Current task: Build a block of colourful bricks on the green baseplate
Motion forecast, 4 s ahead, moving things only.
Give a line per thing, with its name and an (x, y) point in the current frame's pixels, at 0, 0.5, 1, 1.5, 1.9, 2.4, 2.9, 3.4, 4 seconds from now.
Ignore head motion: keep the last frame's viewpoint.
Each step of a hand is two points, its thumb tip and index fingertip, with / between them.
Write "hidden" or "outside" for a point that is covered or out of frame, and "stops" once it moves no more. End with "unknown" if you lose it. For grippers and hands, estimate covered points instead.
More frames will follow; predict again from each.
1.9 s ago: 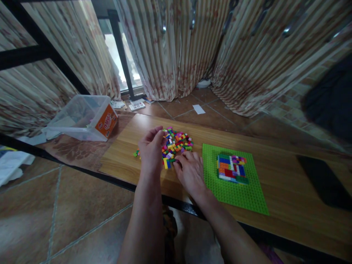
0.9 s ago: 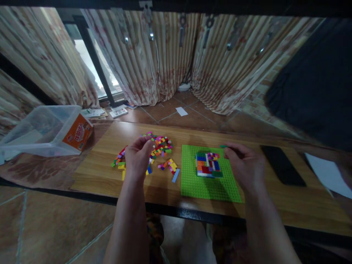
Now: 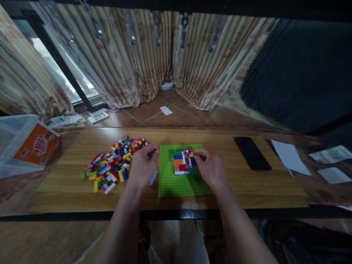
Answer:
left hand: (159, 151)/(162, 151) (157, 152)/(162, 152) (158, 153)/(163, 153) (173, 163)/(173, 152) (174, 164)/(175, 152) (175, 165)/(173, 152) (174, 163)/(174, 151) (126, 145)/(125, 141) (126, 145)/(125, 141)
right hand: (197, 156)/(192, 154) (196, 154)/(194, 153) (195, 154)/(195, 152) (191, 154)/(192, 152) (194, 148)/(193, 151) (189, 150)/(188, 151) unknown

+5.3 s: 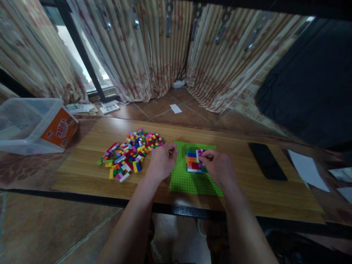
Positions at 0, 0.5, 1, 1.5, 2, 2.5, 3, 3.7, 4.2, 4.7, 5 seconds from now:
small purple brick: hidden hidden hidden hidden hidden hidden hidden (161, 171) (171, 156) (171, 158) (169, 163)
left hand: (176, 151)/(180, 150) (175, 152)/(179, 150) (174, 154)/(179, 152) (180, 158)/(184, 151) (186, 164)/(190, 154) (165, 144)/(168, 139) (153, 135)/(151, 132) (153, 137)/(153, 134) (172, 154)/(172, 155) (168, 156)/(170, 153) (147, 161)/(153, 162)
right hand: (201, 156)/(200, 158) (202, 155)/(200, 157) (202, 155)/(201, 157) (202, 156)/(201, 157) (202, 157)/(201, 158) (202, 149)/(203, 150) (163, 173)/(161, 171) (163, 170)/(161, 172) (173, 157)/(169, 158) (173, 161)/(171, 162) (171, 164)/(168, 165)

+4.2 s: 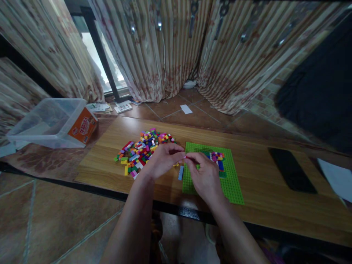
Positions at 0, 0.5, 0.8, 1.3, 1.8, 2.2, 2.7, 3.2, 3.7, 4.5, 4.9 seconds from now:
small purple brick: (185, 157) (185, 159) (182, 164) (180, 165) (184, 159) (190, 154) (194, 152) (195, 154) (188, 161) (191, 156) (192, 156)
small orange brick: hidden hidden (167, 163) (168, 163) (181, 156) (185, 145) (190, 148) (182, 152) (173, 156) hidden hidden
left hand: (187, 155)/(187, 156) (183, 157)/(184, 154) (160, 161)/(165, 161) (170, 166)/(169, 167) (179, 157)/(180, 158) (188, 148)/(185, 145) (195, 154)/(191, 149) (186, 157)/(186, 153) (171, 163)/(177, 161) (192, 155)/(192, 153) (193, 156)/(194, 154)
right hand: (187, 158)/(183, 159) (187, 162)/(185, 163) (184, 165)/(181, 165) (183, 166)/(179, 166) (186, 162)/(182, 159) (190, 157)/(188, 156) (194, 154)/(193, 155) (196, 156)/(194, 158) (188, 162)/(186, 163) (196, 158)/(190, 153) (194, 158)/(192, 156)

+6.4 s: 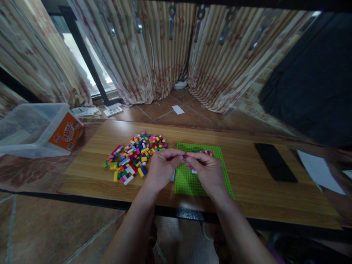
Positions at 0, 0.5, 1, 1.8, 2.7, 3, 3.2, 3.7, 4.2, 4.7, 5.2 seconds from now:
small purple brick: (184, 157) (184, 159) (188, 157) (218, 159) (208, 157) (208, 157) (208, 157) (208, 156) (208, 157) (210, 155) (209, 161)
left hand: (185, 158)/(186, 156) (185, 160)/(186, 158) (189, 158)/(187, 153) (191, 160)/(193, 159) (189, 161)/(192, 161) (189, 162)/(192, 162) (188, 162)/(191, 163) (188, 162)/(191, 164) (188, 163)/(191, 164) (187, 163)/(189, 165) (186, 163)/(188, 167)
right hand: (187, 157)/(186, 155) (186, 160)/(183, 159) (188, 160)/(183, 155) (219, 160)/(215, 160) (208, 160)/(206, 158) (209, 160)/(207, 158) (209, 159)/(207, 159) (211, 156)/(207, 159) (210, 157)/(207, 160) (213, 155)/(212, 157) (213, 160)/(212, 162)

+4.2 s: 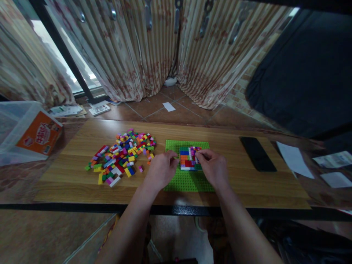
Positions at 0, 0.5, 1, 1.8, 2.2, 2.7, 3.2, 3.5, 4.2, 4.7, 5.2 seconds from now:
left hand: (176, 160)/(179, 161) (175, 160)/(177, 162) (174, 160)/(177, 164) (175, 161)/(178, 163) (175, 161)/(177, 163) (174, 161)/(175, 165) (173, 161)/(175, 164) (178, 162)/(180, 155) (183, 165)/(186, 154) (181, 164)/(185, 153) (146, 137)/(145, 133)
right hand: (198, 153)/(195, 156) (201, 151)/(200, 153) (200, 156)/(200, 158) (200, 156)/(196, 157) (197, 155)/(193, 155) (198, 152)/(196, 155) (197, 153)/(195, 155) (197, 152)/(197, 154) (194, 150)/(197, 153) (197, 149)/(199, 154) (182, 155)/(182, 158)

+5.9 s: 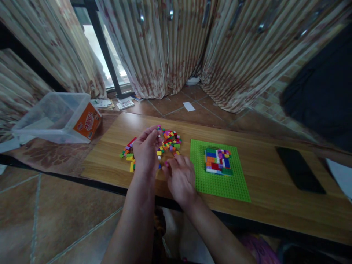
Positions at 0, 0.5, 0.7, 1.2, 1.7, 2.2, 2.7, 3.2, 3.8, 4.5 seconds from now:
small magenta brick: (166, 165) (200, 151) (237, 153) (225, 155) (225, 157) (226, 156) (225, 156) (225, 156) (226, 156) (233, 152)
left hand: (161, 131)/(158, 129) (171, 133)/(168, 131) (186, 137)/(183, 135) (198, 142)/(196, 140) (196, 144)/(196, 141) (197, 145)/(197, 142) (197, 145)/(197, 142) (196, 145)/(196, 142) (177, 153)/(179, 153) (197, 155)/(197, 154)
right hand: (165, 167)/(166, 167) (202, 152)/(198, 152) (238, 153)/(234, 152) (227, 156)/(226, 158) (226, 157)/(226, 160) (229, 156)/(227, 158) (227, 155)/(226, 158) (227, 155)/(224, 159) (229, 154)/(226, 157) (237, 151)/(232, 153)

